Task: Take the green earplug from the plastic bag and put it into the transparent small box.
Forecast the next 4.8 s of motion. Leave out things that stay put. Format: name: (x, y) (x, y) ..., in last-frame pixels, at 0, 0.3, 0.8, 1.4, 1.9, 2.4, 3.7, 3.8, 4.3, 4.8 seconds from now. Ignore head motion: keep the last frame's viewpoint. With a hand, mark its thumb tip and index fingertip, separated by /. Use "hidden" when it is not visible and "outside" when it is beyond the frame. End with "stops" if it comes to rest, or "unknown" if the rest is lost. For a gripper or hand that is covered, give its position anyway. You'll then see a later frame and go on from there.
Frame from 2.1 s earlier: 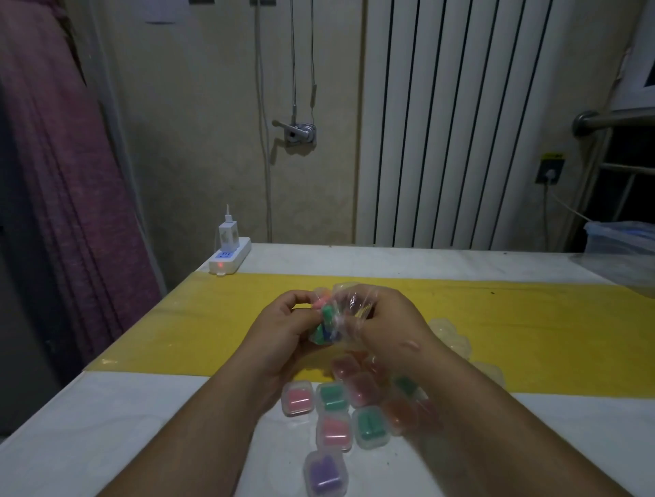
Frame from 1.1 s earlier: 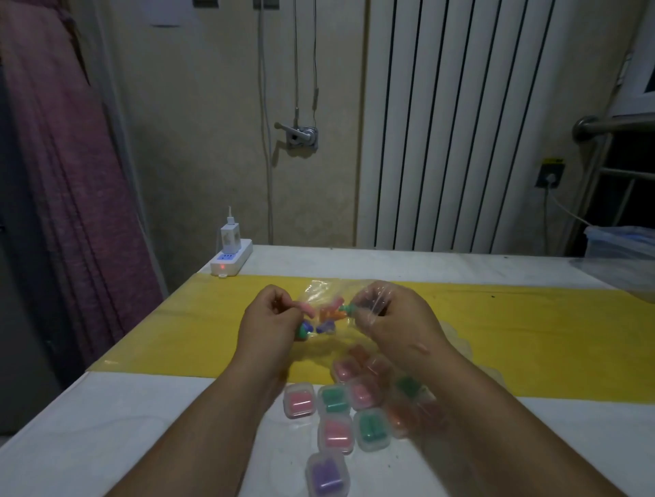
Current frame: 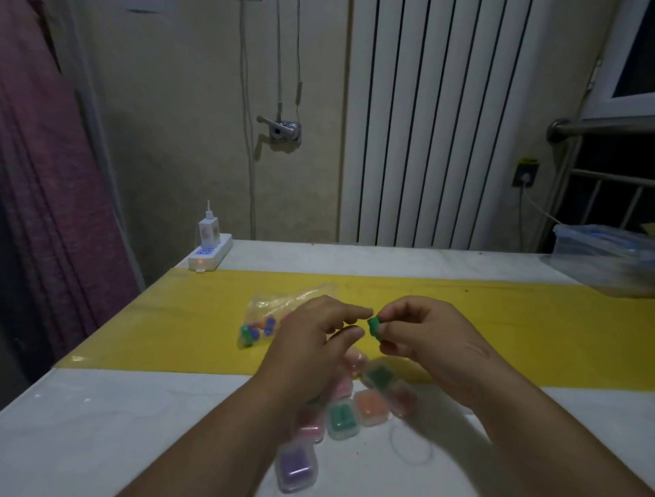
pair of green earplugs: (375, 327) (369, 330) (361, 323) (415, 310) (421, 314) (391, 319) (366, 339) (365, 343) (358, 353) (360, 349)
small transparent box: (412, 326) (412, 326) (412, 326) (412, 326) (405, 344) (369, 316) (342, 323) (343, 322) (346, 327) (347, 315)
left hand: (360, 327)/(374, 307) (360, 325)/(361, 322) (346, 330)/(349, 323) (355, 327)/(365, 320) (400, 334)/(399, 306) (372, 323)/(376, 297) (346, 334)/(348, 302) (346, 331)/(351, 301) (351, 336)/(340, 316) (332, 299)/(336, 296)
right hand: (374, 331)/(376, 326) (372, 326)/(374, 323) (370, 323)/(370, 318) (418, 314)/(423, 309) (425, 314)/(428, 311) (397, 320)/(399, 316) (376, 316)/(360, 329) (375, 317)/(359, 334) (348, 330)/(345, 347) (355, 338)/(352, 348)

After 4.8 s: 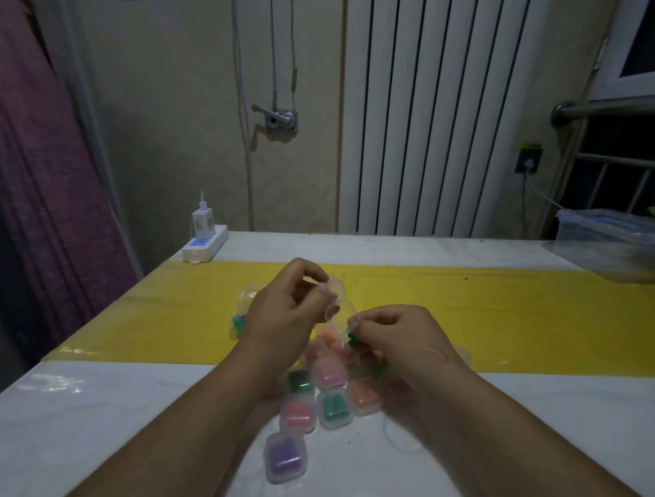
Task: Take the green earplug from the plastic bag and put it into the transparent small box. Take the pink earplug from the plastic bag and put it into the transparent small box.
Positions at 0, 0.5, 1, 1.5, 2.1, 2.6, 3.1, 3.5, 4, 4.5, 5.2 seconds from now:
clear plastic bag of earplugs: (248, 304) (248, 304) (248, 304) (248, 304) (248, 304) (248, 304) (248, 304) (248, 304) (248, 304) (308, 305) (332, 324)
pair of green earplugs: (352, 337) (371, 305) (342, 312) (347, 314) (356, 308) (362, 301) (353, 303) (373, 298) (383, 327) (379, 343) (379, 343)
small transparent box: (337, 302) (335, 314) (329, 313) (333, 313) (343, 310) (349, 298) (353, 303) (373, 298) (383, 327) (379, 343) (379, 343)
left hand: (323, 287)/(327, 283) (338, 330)/(347, 294) (347, 328)/(348, 293) (350, 333)/(342, 290) (319, 271)/(331, 283) (325, 308)/(343, 273) (343, 310)/(349, 285) (327, 292)/(326, 275) (274, 300)/(276, 261) (279, 308)/(282, 307) (302, 326)/(320, 275)
right hand: (347, 327)/(344, 337) (377, 305)/(369, 298) (346, 307)/(346, 305) (351, 303)/(367, 300) (357, 303)/(359, 304) (363, 293)/(366, 295) (371, 285)/(358, 292) (377, 287)/(377, 288) (380, 312)/(394, 311) (377, 310)/(369, 311) (361, 332)/(366, 336)

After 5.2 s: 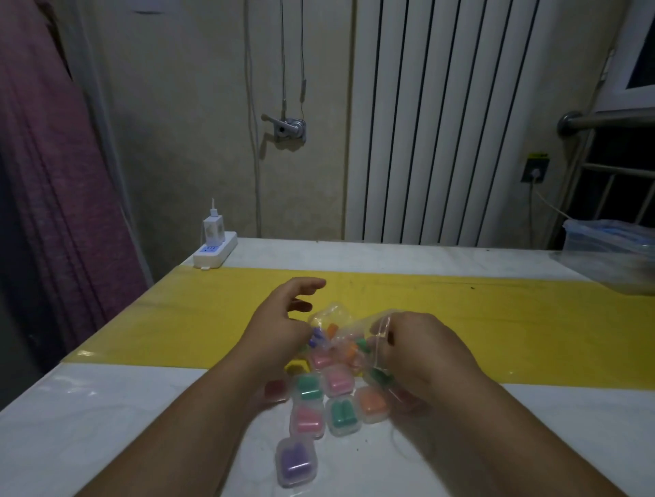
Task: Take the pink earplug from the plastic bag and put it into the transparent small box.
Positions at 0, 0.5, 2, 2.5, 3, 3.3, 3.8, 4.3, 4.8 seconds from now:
clear plastic bag of earplugs: (343, 333) (342, 322) (325, 305) (297, 318) (256, 317) stops
pair of pink earplugs: hidden hidden (362, 315) (360, 322) (353, 321) (344, 321) (350, 324) (358, 320) (355, 326)
left hand: (311, 333)/(329, 284) (318, 322)/(321, 287) (293, 291)/(294, 275) (259, 299)/(252, 268) (349, 322)/(342, 309) (346, 322)/(347, 313) (351, 323)/(343, 316) (338, 317)/(343, 309) (344, 314)/(350, 314)
right hand: (369, 341)/(373, 345) (382, 325)/(363, 335) (359, 312)/(376, 318) (354, 316)/(370, 317) (348, 323)/(363, 321) (364, 326)/(365, 319) (383, 313)/(371, 306) (365, 316)/(363, 310) (352, 332)/(362, 309)

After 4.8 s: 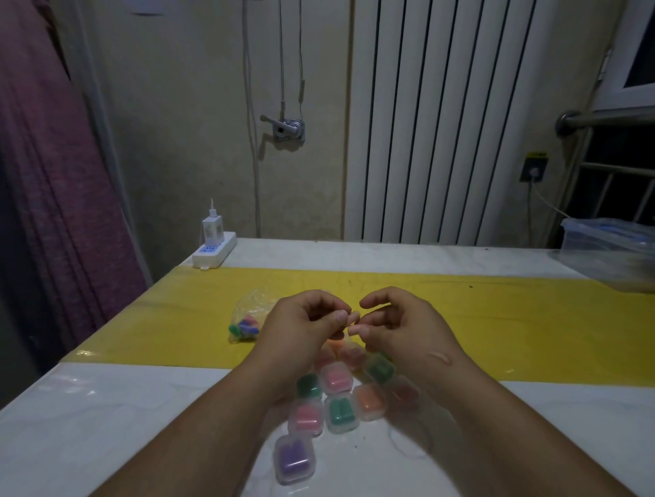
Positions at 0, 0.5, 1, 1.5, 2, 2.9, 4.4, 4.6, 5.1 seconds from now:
pair of pink earplugs: (353, 324) (352, 330) (416, 309) (432, 301) (398, 309) hidden (367, 326) (365, 325) (353, 317)
small transparent box: hidden hidden (431, 353) (440, 354) (381, 310) (354, 319) (351, 320) (349, 319) (341, 322)
left hand: (343, 312)/(348, 312) (346, 314)/(341, 311) (372, 319)/(382, 317) (445, 356)/(433, 339) (389, 314)/(394, 285) (342, 337)/(348, 310) (323, 309)/(341, 296) (334, 317)/(347, 297) (356, 336)/(354, 303)
right hand: (350, 330)/(360, 307) (352, 326)/(358, 323) (418, 310)/(425, 309) (440, 298)/(441, 300) (401, 303)/(403, 301) (366, 318)/(360, 332) (367, 329)/(362, 339) (366, 329)/(359, 332) (353, 312)/(357, 310)

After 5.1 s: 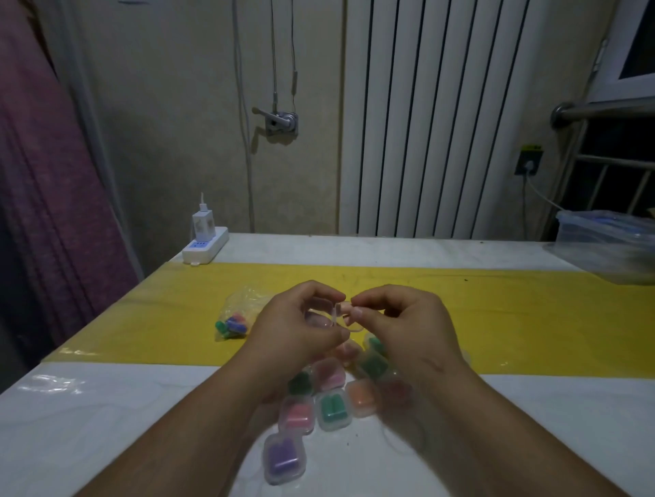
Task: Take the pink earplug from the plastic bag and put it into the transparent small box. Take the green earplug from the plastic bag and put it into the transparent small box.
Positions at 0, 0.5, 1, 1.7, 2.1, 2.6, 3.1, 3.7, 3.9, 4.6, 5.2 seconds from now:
clear plastic bag of earplugs: (241, 314) (241, 314) (241, 314) (241, 314) (301, 307) (330, 310) (330, 320) (338, 315) (339, 319) (341, 310) (347, 296)
pair of pink earplugs: (346, 312) (343, 311) (353, 305) (366, 296) (353, 349) (350, 368) stops
small transparent box: (333, 318) (327, 310) (340, 302) (366, 296) (353, 349) (350, 368) stops
left hand: (348, 331)/(346, 298) (347, 329)/(340, 295) (304, 283)/(329, 281) (323, 301)/(329, 276) (297, 324)/(312, 276) (325, 325)/(345, 271) (282, 324)/(276, 336) (289, 332)/(311, 314) (286, 337)/(314, 314) (297, 329)/(312, 308) (307, 309)/(323, 308)
right hand: (345, 306)/(349, 304) (348, 301)/(343, 299) (357, 298)/(359, 296) (371, 287)/(366, 293) (352, 327)/(361, 334) (331, 323)/(336, 315) (376, 313)/(360, 317) (379, 314)/(362, 320) (371, 327)/(351, 330) (362, 311)/(363, 310) (365, 298)/(346, 249)

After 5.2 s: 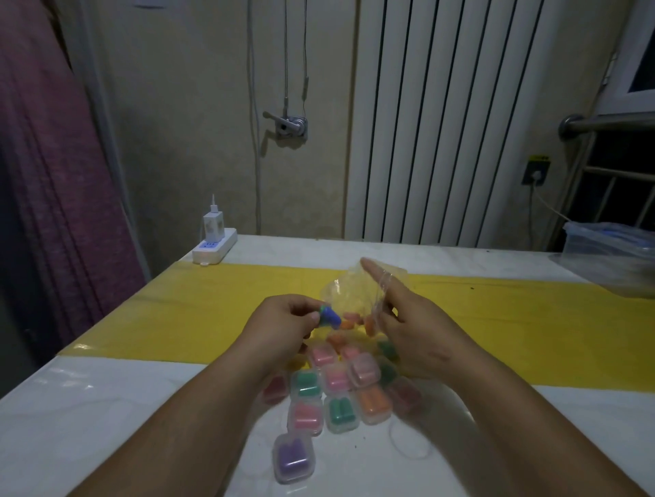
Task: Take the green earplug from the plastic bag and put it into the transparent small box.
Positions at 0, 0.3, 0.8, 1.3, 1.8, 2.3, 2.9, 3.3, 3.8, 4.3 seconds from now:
clear plastic bag of earplugs: (356, 300) (356, 311) (361, 315) (356, 319) (356, 319) (351, 325) (341, 311) (324, 299) (258, 317) (258, 317)
left hand: (316, 312)/(332, 312) (325, 315)/(322, 324) (332, 324)/(329, 321) (326, 319)/(322, 327) (323, 320)/(328, 325) (324, 323)/(329, 320) (311, 328)/(313, 313) (290, 299)/(303, 290) (346, 311)/(349, 298) (339, 313)/(341, 306)
right hand: (374, 303)/(357, 254) (362, 315)/(362, 335) (367, 329)/(346, 334) (365, 341)/(343, 348) (369, 328)/(336, 329) (342, 334)/(337, 341) (365, 301)/(359, 311) (372, 297)/(366, 305) (370, 300)/(362, 305) (360, 300)/(369, 318)

